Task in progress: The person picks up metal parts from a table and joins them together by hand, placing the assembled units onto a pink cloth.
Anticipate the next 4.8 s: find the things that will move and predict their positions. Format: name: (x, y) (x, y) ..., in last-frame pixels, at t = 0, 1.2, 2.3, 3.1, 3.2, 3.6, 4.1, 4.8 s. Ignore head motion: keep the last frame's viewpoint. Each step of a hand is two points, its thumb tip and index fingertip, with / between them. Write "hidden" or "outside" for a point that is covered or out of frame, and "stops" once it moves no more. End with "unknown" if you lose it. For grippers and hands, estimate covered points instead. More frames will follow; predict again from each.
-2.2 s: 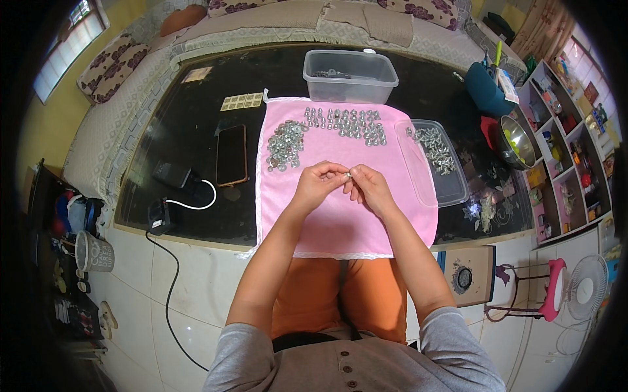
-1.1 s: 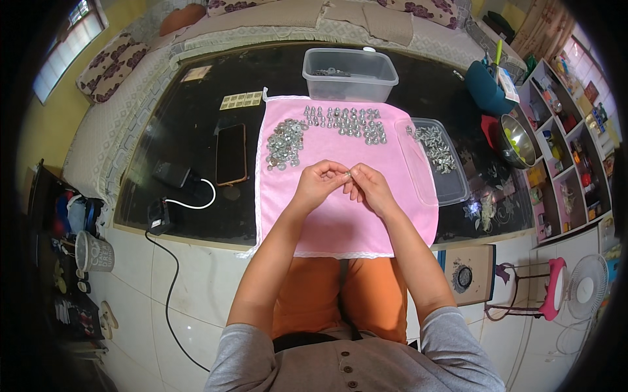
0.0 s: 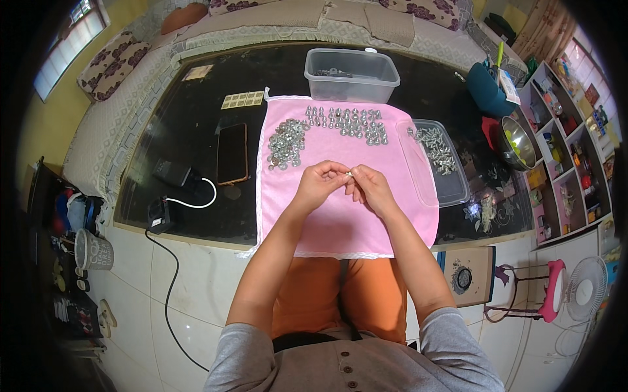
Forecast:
silver screw with washer: (349, 173) (350, 173) (350, 174) (352, 176) (349, 172) (349, 174) (344, 170) (336, 129)
left hand: (345, 177)/(347, 172) (346, 177)/(347, 172) (347, 179)/(348, 174) (349, 180)/(349, 175) (347, 178)/(347, 174) (346, 178)/(346, 174) (341, 171)/(339, 168) (333, 130)/(331, 127)

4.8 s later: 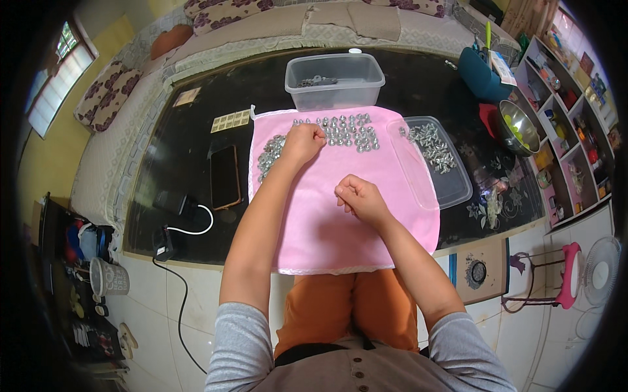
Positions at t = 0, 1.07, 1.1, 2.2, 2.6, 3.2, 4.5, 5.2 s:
small silver screw: hidden hidden hidden (360, 174) (352, 181) (338, 178) (341, 176) (341, 174)
silver metal washer: hidden hidden hidden (263, 186) (264, 187) (320, 181) (339, 178) (339, 175)
left hand: (323, 141)/(320, 138) (325, 192)/(324, 188) (324, 192)/(324, 188) (323, 190)/(322, 187) (263, 188)/(256, 185) (319, 183)/(316, 180) (341, 182)/(339, 175) (338, 178)/(338, 172)
right hand: (338, 189)/(340, 195) (370, 183)/(371, 185) (379, 181)/(380, 181) (368, 173)/(364, 170) (356, 183)/(355, 181) (343, 176)/(340, 172) (343, 176)/(341, 169) (344, 174)/(345, 172)

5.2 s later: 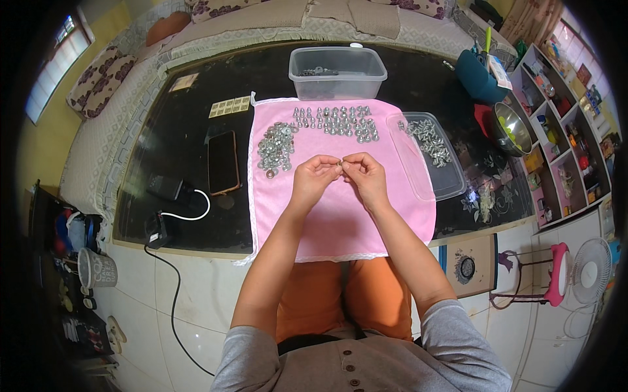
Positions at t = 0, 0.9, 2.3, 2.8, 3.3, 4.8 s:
right hand: (344, 163)/(345, 161) (345, 166)/(344, 164) (347, 160)/(342, 171) (346, 162)/(341, 177) (346, 160)/(341, 171) (348, 160)/(342, 169)

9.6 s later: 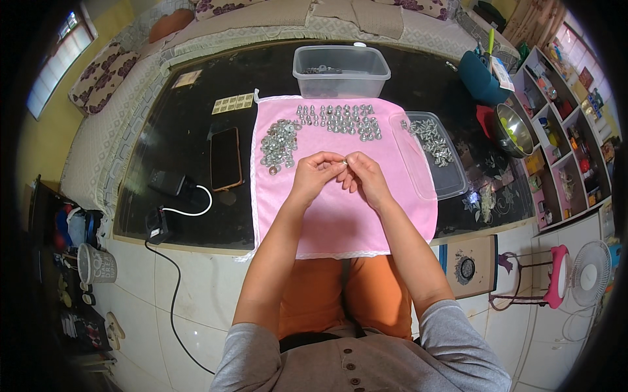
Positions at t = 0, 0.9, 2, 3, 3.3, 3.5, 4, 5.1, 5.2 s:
small silver screw: (345, 161) (346, 162) (344, 162) (345, 161) (345, 165) (343, 164) (347, 169) (323, 129) (324, 129)
silver metal washer: (344, 161) (345, 162) (343, 162) (344, 161) (344, 165) (342, 164) (345, 169) (323, 130) (324, 130)
left hand: (342, 166)/(343, 160) (343, 167)/(344, 163) (342, 166)/(343, 162) (342, 168)/(342, 163) (342, 170)/(343, 165) (342, 170)/(342, 165) (344, 173)/(344, 169) (321, 133)/(319, 128) (322, 133)/(319, 128)

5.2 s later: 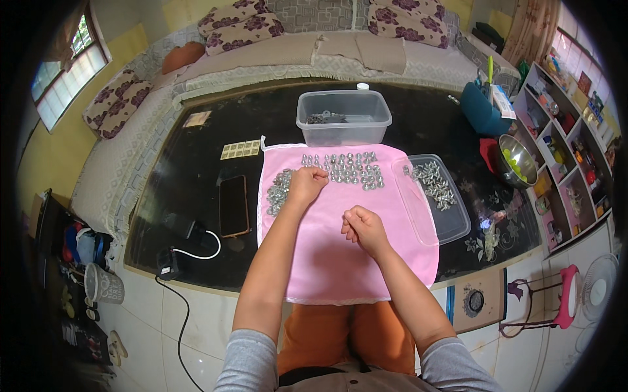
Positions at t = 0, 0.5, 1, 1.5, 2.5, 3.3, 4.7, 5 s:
small silver screw: hidden hidden hidden (427, 184) (370, 206) (355, 213) (332, 215) (333, 216)
tarnished metal washer: (279, 219) (279, 219) (279, 219) (279, 219) (287, 216) (293, 217) (330, 215) (331, 216)
left hand: (326, 180)/(324, 175) (326, 180)/(323, 174) (322, 227)/(321, 218) (321, 227)/(321, 221) (298, 221)/(293, 208) (291, 218)/(288, 215) (324, 222)/(324, 216) (291, 222)/(286, 210)
right hand: (347, 213)/(347, 224) (345, 212)/(345, 223) (344, 215)/(344, 223) (432, 189)/(429, 183) (373, 209)/(374, 206) (357, 217)/(356, 209) (334, 220)/(334, 211) (335, 220)/(335, 210)

